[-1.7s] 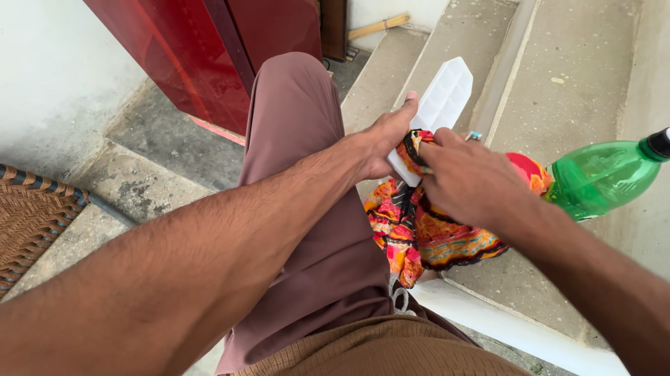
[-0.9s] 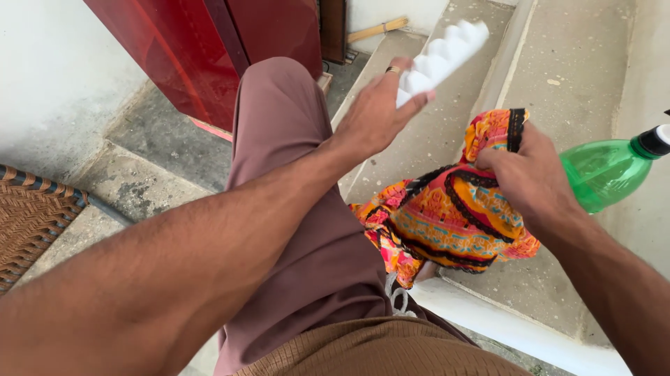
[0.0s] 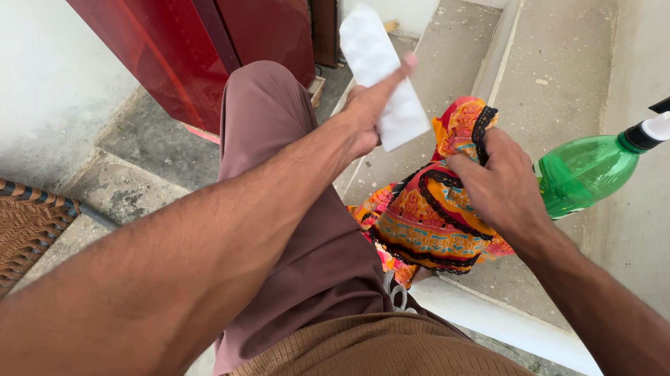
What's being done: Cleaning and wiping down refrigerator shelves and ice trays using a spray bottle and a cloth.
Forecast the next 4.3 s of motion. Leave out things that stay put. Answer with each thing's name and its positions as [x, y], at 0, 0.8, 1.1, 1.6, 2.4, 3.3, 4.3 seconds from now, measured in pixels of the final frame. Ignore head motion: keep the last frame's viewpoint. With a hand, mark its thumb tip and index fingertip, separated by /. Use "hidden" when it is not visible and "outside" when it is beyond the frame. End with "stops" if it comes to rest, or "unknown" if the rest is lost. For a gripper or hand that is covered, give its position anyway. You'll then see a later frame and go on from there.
white ice cube tray: [383, 78] [389, 93] [390, 99] [395, 103] [391, 109] [410, 132] [401, 122]
orange patterned cloth: [434, 209] [442, 222] [433, 226] [438, 211] [418, 225] [431, 230] [444, 234]
left hand: [410, 68]/[404, 79] [402, 90]/[400, 89] [403, 99]/[402, 96] [400, 100]/[403, 102] [378, 79]/[391, 106] [401, 102]/[413, 128] [388, 90]/[410, 114]
right hand: [454, 158]/[465, 148] [442, 176]/[442, 158] [433, 184]/[426, 163] [458, 158]/[449, 151] [426, 184]/[437, 173] [442, 177]/[452, 164] [445, 200]/[444, 177]

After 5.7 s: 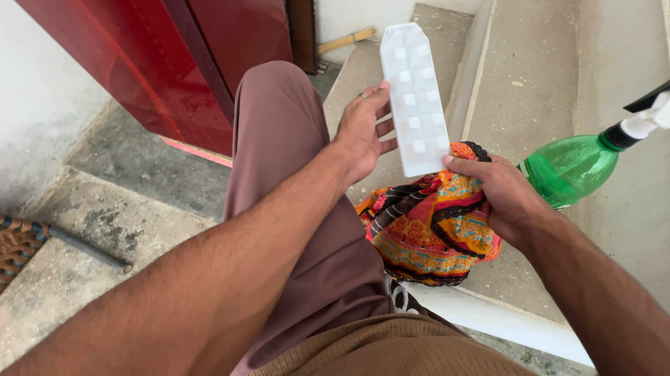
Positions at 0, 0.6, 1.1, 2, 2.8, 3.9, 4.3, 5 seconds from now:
white ice cube tray: [415, 100] [405, 126] [386, 112] [392, 153] [390, 161] [403, 121] [392, 113] [384, 108]
orange patterned cloth: [431, 221] [457, 154] [422, 211] [428, 206] [422, 198] [444, 176] [397, 200] [401, 188]
left hand: [387, 84]/[398, 88] [404, 113]/[402, 119] [387, 101]/[384, 103] [402, 153]/[409, 141] [405, 150]/[415, 139] [398, 125]/[404, 107] [391, 100]/[397, 96] [369, 72]/[397, 98]
right hand: [447, 160]/[436, 162] [460, 82]/[480, 48] [424, 173]/[424, 150] [438, 162]/[435, 150] [436, 148]/[440, 129] [462, 128]/[480, 96] [415, 163]/[409, 107] [409, 156]/[395, 136]

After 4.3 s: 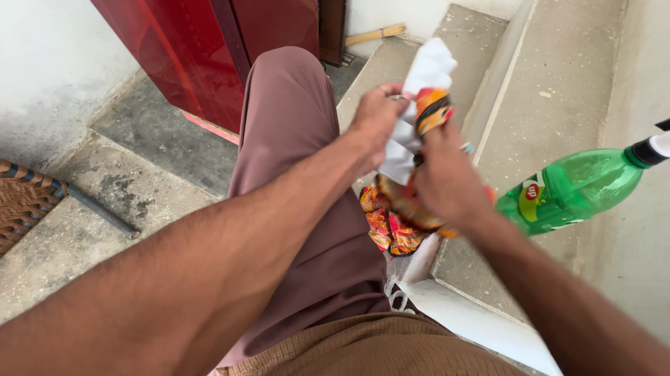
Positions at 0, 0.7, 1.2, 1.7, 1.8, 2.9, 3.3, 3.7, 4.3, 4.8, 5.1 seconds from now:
white ice cube tray: [412, 111] [405, 105] [387, 117] [381, 106] [390, 108] [391, 116] [407, 119] [419, 133] [399, 120] [404, 128] [396, 111]
orange patterned cloth: [408, 198] [416, 186] [413, 191] [405, 201] [409, 207] [420, 204] [429, 219] [427, 224] [410, 224] [414, 226] [434, 210]
left hand: [413, 97]/[419, 94] [395, 67]/[419, 96] [389, 77]/[424, 107] [363, 79]/[391, 92] [376, 82]/[402, 105] [377, 89]/[400, 102] [395, 88]/[412, 101] [408, 101]/[429, 120] [385, 88]/[414, 105] [398, 96]/[416, 117] [382, 85]/[414, 105]
right hand: [430, 163]/[432, 106] [425, 155]/[414, 133] [410, 142]/[413, 123] [399, 162]/[393, 139] [397, 163]/[397, 144] [435, 177]/[416, 153] [443, 195]/[437, 172] [420, 202]/[433, 179] [424, 185]/[422, 160] [439, 192]/[408, 178] [491, 190]/[465, 169]

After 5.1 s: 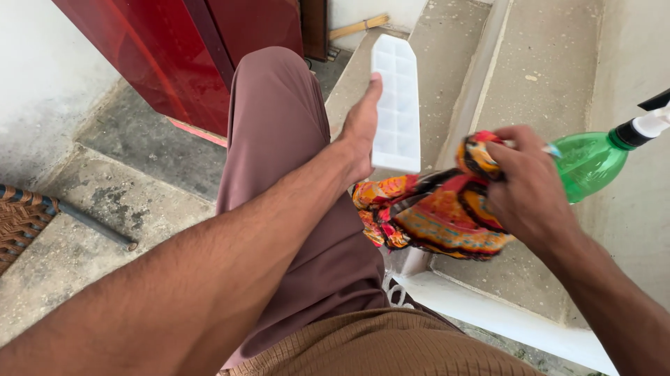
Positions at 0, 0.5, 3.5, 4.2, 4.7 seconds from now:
white ice cube tray: [396, 104] [411, 107] [482, 141] [490, 142] [455, 137]
white ice cube tray: hidden hidden outside outside [564, 120]
orange patterned cloth: [442, 207] [443, 246] [451, 260] stops
left hand: [380, 78]/[414, 97] [387, 77]/[424, 97] [476, 103]/[508, 132] [477, 103]/[516, 135] [442, 98]/[480, 122]
right hand: [498, 182]/[470, 161] [480, 249]/[486, 236] outside outside [525, 171]/[582, 157]

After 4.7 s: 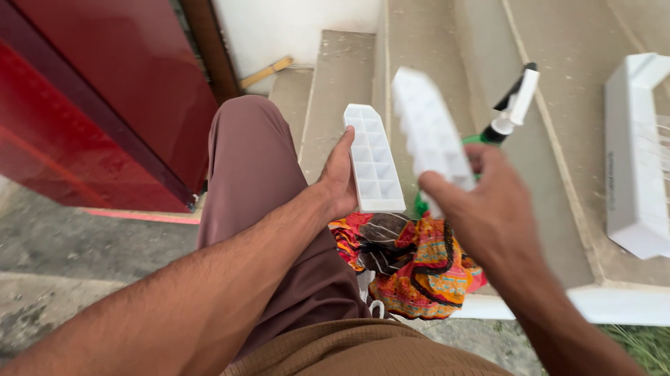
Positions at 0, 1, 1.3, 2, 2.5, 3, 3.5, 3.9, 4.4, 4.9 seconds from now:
white ice cube tray: [374, 159] [332, 177] [315, 174] [343, 173] [300, 154] [348, 178] [299, 146] [315, 160] [318, 168] [302, 162]
white ice cube tray: [432, 136] [342, 165] [327, 162] [349, 164] [306, 149] [354, 169] [301, 137] [319, 154] [323, 162] [307, 157]
orange patterned cloth: [417, 263] [417, 263] [417, 263] [386, 188] [357, 242] [392, 167] [350, 217] [353, 216] [356, 210] [393, 237]
left hand: [351, 129]/[390, 140] [334, 151]/[358, 159] [323, 155]/[340, 157] [330, 138]/[359, 151] [274, 134]/[303, 132] [346, 143]/[356, 149] [286, 124]/[320, 127] [305, 128]/[344, 138] [312, 134]/[336, 148] [267, 141]/[297, 147]
right hand: [426, 179]/[467, 155] [336, 203]/[371, 171] [399, 220]/[429, 212] [372, 118]/[386, 105] [326, 200]/[325, 188] [379, 85]/[391, 76] [327, 179]/[319, 157] [332, 163]/[335, 132] [339, 158]/[340, 128] [377, 193]/[357, 169]

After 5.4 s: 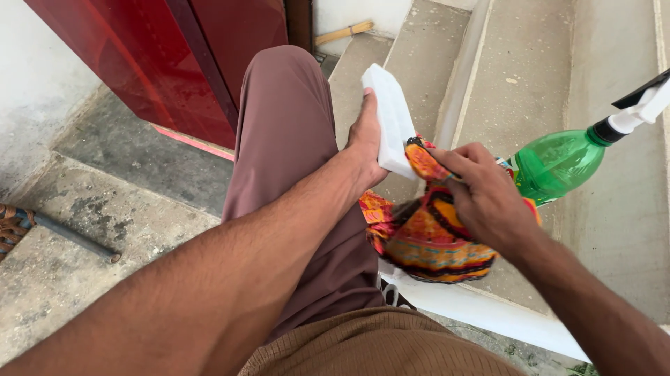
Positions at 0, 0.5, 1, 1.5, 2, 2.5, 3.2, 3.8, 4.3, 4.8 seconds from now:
white ice cube tray: [385, 123] [411, 150] [409, 159] [419, 141] [388, 127] [400, 139] [382, 130] [401, 132] [381, 114] [406, 129]
white ice cube tray: [393, 121] [418, 150] [416, 158] [427, 140] [397, 124] [416, 139] [388, 130] [393, 128] [370, 114] [397, 128]
orange patterned cloth: [434, 228] [443, 199] [459, 219] [448, 215] [442, 214] [450, 200] [435, 236] [433, 166] [396, 208] [453, 160]
left hand: [364, 90]/[398, 99] [422, 105]/[445, 145] [424, 119]/[437, 157] [435, 118]/[438, 130] [383, 87]/[406, 110] [434, 137]/[412, 132] [372, 94]/[391, 110] [401, 125]/[403, 115] [379, 109]/[379, 101] [403, 125]/[406, 117]
right hand: [449, 183]/[431, 153] [449, 139]/[449, 122] [450, 159]/[437, 134] [456, 148]/[438, 143] [454, 161]/[448, 133] [446, 128]/[440, 88] [438, 188]/[403, 158] [425, 79]/[426, 61] [402, 171]/[398, 125] [475, 80]/[474, 52]

